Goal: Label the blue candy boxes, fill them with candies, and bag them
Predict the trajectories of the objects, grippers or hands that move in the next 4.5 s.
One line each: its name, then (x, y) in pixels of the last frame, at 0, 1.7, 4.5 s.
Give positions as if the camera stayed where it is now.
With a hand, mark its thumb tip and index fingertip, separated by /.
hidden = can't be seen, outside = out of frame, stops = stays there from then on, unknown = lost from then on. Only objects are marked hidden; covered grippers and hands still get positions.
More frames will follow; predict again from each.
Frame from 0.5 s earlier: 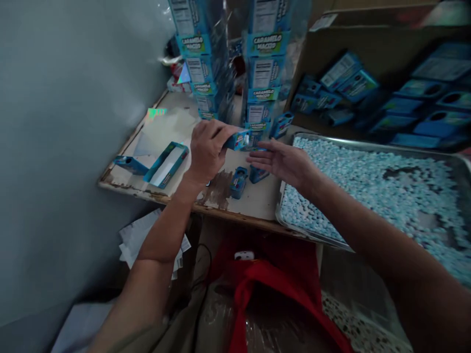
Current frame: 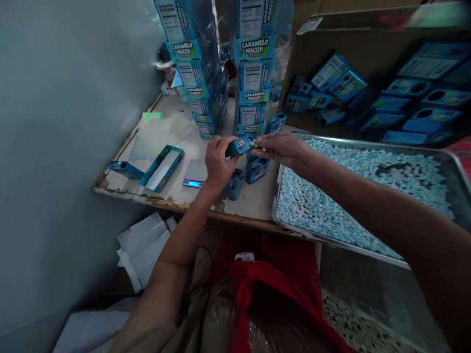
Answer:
small blue candy box: (241, 146) (132, 154) (131, 163)
left hand: (241, 150)/(238, 140) (135, 144)/(128, 147) (188, 171)/(180, 164)
right hand: (253, 143)/(253, 138) (284, 177)/(280, 170) unknown

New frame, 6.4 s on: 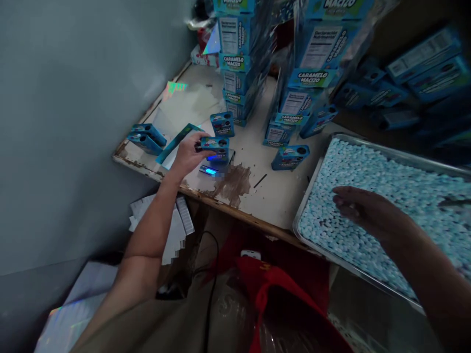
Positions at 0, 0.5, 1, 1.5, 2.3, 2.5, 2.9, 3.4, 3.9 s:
left hand: (218, 154)/(212, 141) (200, 155)/(194, 140) (190, 157)/(182, 143) (194, 156)/(185, 142) (194, 161)/(187, 146) (195, 161)/(187, 147) (196, 161)/(188, 148) stops
right hand: (327, 191)/(327, 193) (240, 159)/(244, 154) (222, 140)/(225, 137) (221, 135)/(220, 134) (225, 145)/(222, 143) (225, 147)/(220, 143) (225, 143)/(217, 146) (209, 133)/(206, 124) (213, 143)/(211, 134)

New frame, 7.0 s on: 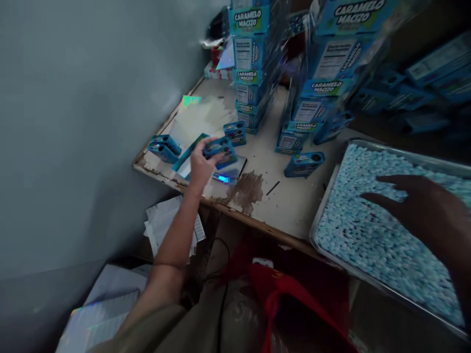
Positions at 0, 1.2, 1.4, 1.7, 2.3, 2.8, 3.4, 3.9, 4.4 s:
small blue candy box: (220, 151) (191, 162) stops
left hand: (226, 154)/(219, 141) (196, 166)/(181, 154) (195, 172)/(179, 162) (209, 173)/(204, 169) (200, 168)/(197, 162) (214, 175)/(212, 171) (215, 177)/(211, 172) stops
right hand: (360, 187)/(366, 178) (327, 210)/(331, 184) (337, 226)/(341, 197) (343, 215)/(340, 207) (384, 211)/(387, 208) (273, 169)/(279, 165) (240, 154)/(233, 153) (262, 139)/(272, 140) (255, 154)/(261, 153)

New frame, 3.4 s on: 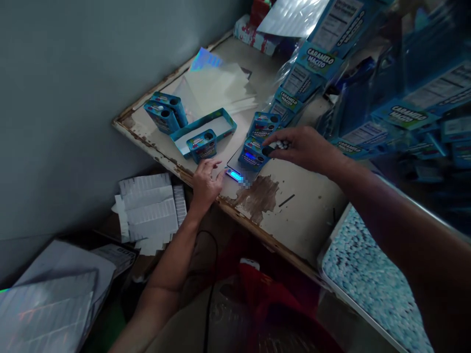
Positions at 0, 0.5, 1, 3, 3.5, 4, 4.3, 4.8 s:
small blue candy box: (254, 154) (254, 154) (254, 154) (254, 154) (254, 154) (257, 159) (181, 137) (317, 168)
small blue candy box: hidden hidden hidden hidden hidden (312, 152) (248, 159) (250, 158)
left hand: (225, 169)/(223, 163) (222, 168)/(222, 164) (220, 168)/(220, 165) (220, 163)/(220, 163) (219, 166)/(218, 165) (251, 156)/(268, 140) (194, 146)/(186, 123) (305, 176)/(318, 157)
right hand: (271, 153)/(262, 149) (307, 146)/(315, 150) (292, 161)/(296, 161) unknown

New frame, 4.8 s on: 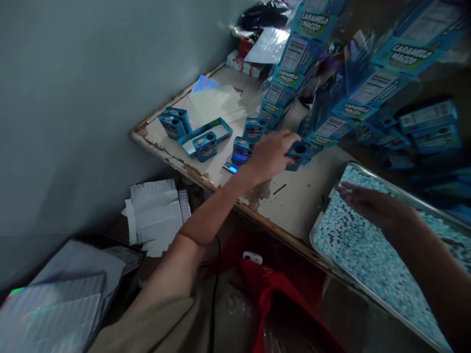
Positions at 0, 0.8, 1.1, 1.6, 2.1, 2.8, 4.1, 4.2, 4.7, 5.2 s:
left hand: (288, 161)/(295, 144) (250, 191)/(258, 191) (216, 169)/(218, 164) (219, 171)/(220, 164) (212, 159)/(211, 156) (213, 160)/(214, 159) stops

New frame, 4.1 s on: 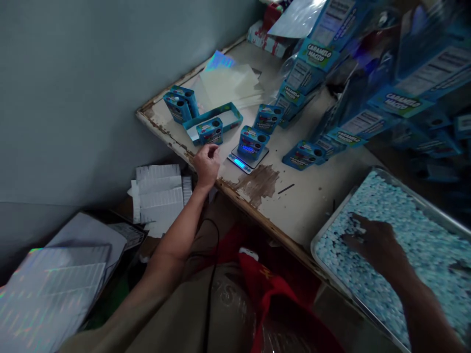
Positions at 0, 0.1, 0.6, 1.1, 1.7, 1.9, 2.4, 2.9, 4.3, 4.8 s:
left hand: (216, 149)/(218, 148) (216, 149)/(218, 148) (216, 150)/(218, 149) (216, 151)/(220, 150) (216, 148)/(218, 145) (218, 147)/(218, 144) (218, 150)/(219, 149) (218, 151)/(221, 150) (221, 140)/(215, 138) (220, 145)/(215, 138)
right hand: (344, 233)/(347, 221) (343, 230)/(344, 223) (342, 231)/(346, 229) (323, 179)/(328, 178) (323, 142)/(315, 142) (354, 216)/(353, 207) (362, 225)/(358, 227) (295, 167)/(294, 165) (373, 178)/(371, 173) (336, 189)/(331, 190)

